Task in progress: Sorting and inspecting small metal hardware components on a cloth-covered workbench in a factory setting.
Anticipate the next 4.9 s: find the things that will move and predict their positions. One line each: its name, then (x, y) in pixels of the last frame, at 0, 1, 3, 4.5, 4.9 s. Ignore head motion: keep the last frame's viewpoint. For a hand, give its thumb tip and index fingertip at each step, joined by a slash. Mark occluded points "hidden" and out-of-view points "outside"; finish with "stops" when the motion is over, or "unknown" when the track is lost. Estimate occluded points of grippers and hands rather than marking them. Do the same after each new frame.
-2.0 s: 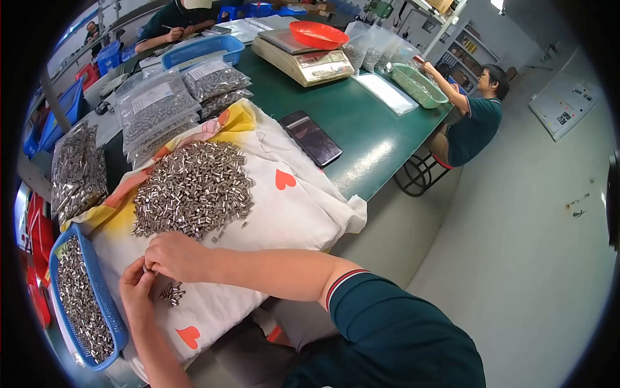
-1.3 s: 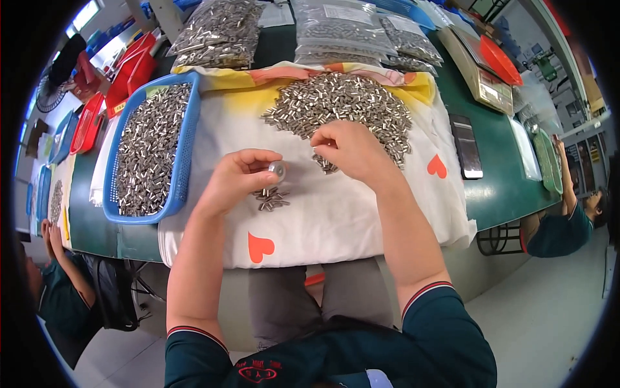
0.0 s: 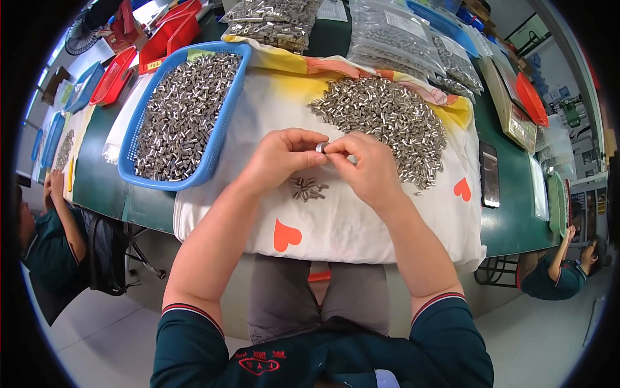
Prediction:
right hand: (336, 156)/(337, 152) (356, 144)/(357, 143) (352, 159)/(354, 154) (348, 154)/(349, 147) (338, 155)/(338, 149)

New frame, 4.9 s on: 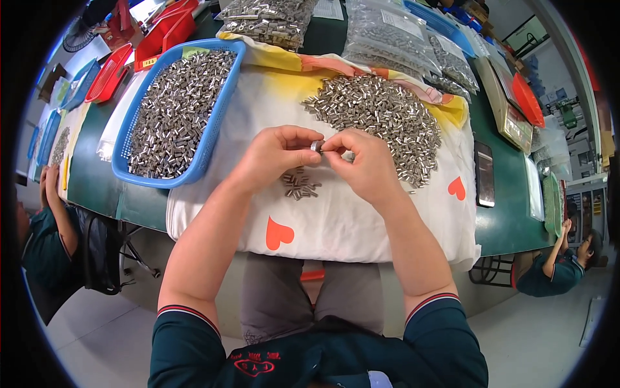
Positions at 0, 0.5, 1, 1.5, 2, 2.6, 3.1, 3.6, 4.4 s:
round metal ring gauge: (318, 146) (316, 151) (315, 146) (313, 143) (304, 140) (306, 142) (298, 144) (298, 143) (319, 171)
left hand: (316, 156)/(319, 141) (315, 161)/(318, 145) (314, 156)/(315, 139) (311, 150)/(313, 133) (307, 152)/(309, 135) (301, 152)/(304, 134) (295, 153)/(299, 136) (296, 151)/(300, 133) (317, 184)/(321, 165)
right hand: (331, 153)/(331, 147) (330, 158)/(330, 153) (327, 153)/(326, 147) (327, 151)/(329, 145) (339, 148)/(339, 139) (456, 141)/(454, 135) (458, 129)/(458, 126) (481, 172)/(495, 163) (372, 180)/(369, 166)

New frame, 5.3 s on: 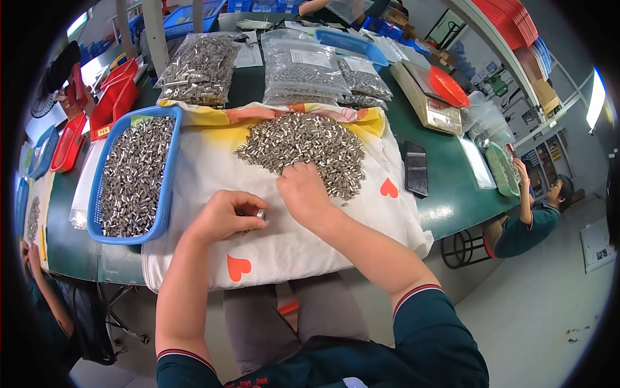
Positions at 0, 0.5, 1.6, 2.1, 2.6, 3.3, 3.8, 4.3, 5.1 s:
round metal ring gauge: (262, 213) (257, 205) (248, 177) (253, 187) (251, 183) (257, 194) (252, 185) (253, 190) (256, 197)
left hand: (263, 225)/(263, 210) (258, 214)/(260, 199) (245, 186)/(245, 167) (253, 192)/(255, 177) (253, 191)/(254, 177) (256, 204)/(260, 188) (252, 191)/(254, 178) (254, 198)/(255, 184) (256, 206)/(258, 193)
right hand: (285, 189)/(286, 190) (276, 187)/(278, 185) (263, 181)/(261, 176) (262, 185)/(261, 181) (262, 187)/(261, 181) (290, 182)/(289, 183) (263, 188)/(261, 183) (264, 192)/(264, 187) (303, 199)/(300, 198)

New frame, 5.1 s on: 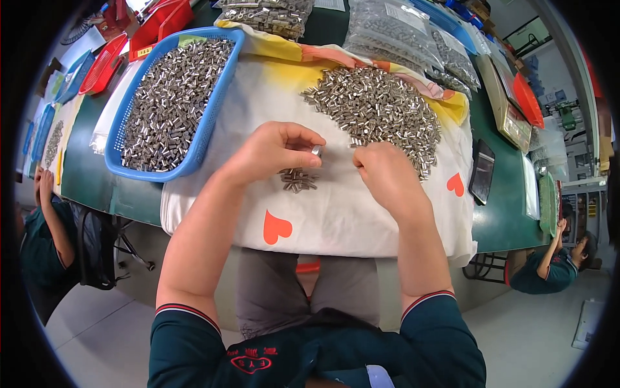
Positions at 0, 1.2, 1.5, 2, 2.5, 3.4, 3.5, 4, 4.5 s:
round metal ring gauge: (317, 151) (316, 135) (316, 135) (317, 142) (318, 140) (317, 153) (319, 155) (324, 163) (322, 158)
left hand: (315, 161)/(319, 147) (315, 143)/(320, 127) (314, 146)/(321, 128) (313, 152)/(319, 135) (314, 152)/(321, 133) (313, 163)/(318, 146) (319, 165)/(324, 147) (319, 177)/(326, 158) (321, 170)/(326, 152)
right hand: (367, 168)/(364, 165) (327, 143)/(328, 137) (328, 143)/(329, 137) (359, 135)/(359, 129) (343, 142)/(341, 139) (331, 136)/(330, 128) (326, 109)/(324, 102) (334, 117)/(334, 117) (350, 106)/(348, 103)

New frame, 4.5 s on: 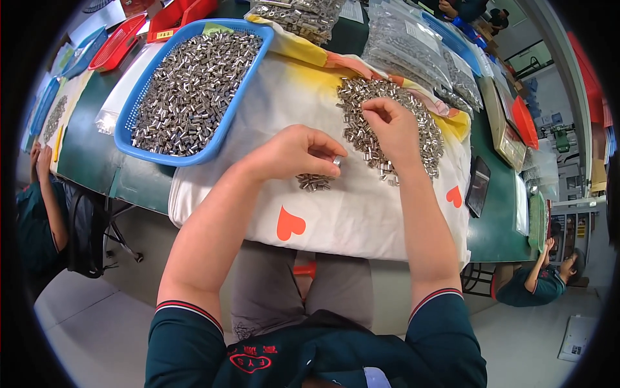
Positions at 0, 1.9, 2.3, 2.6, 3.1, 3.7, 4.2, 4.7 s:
round metal ring gauge: (337, 161) (331, 139) stops
left hand: (335, 172)/(340, 156) (329, 144)/(334, 132) (329, 145)/(335, 132) (331, 145)/(334, 133) (329, 145)/(334, 131) (330, 148)/(334, 135) stops
right hand: (366, 114)/(364, 111) (352, 133)/(351, 128) (346, 140)/(342, 135) (347, 139)/(344, 136) (355, 129)/(353, 125) (341, 145)/(342, 138) (364, 127)/(367, 126) (347, 134)/(348, 132)

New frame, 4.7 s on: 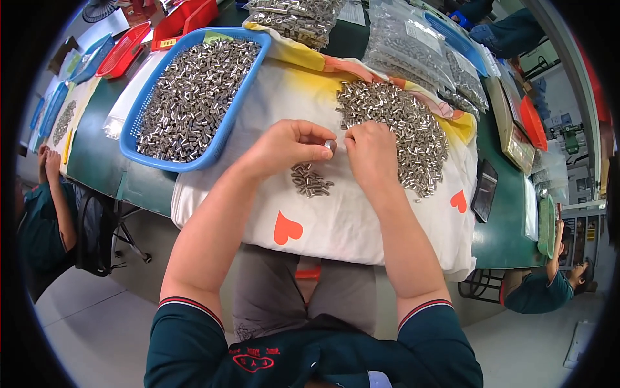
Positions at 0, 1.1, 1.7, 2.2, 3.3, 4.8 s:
right hand: (349, 139)/(350, 137) (352, 143)/(352, 135) (355, 153)/(355, 153) (344, 155)/(344, 149) (352, 144)/(351, 140) (357, 147)/(356, 145)

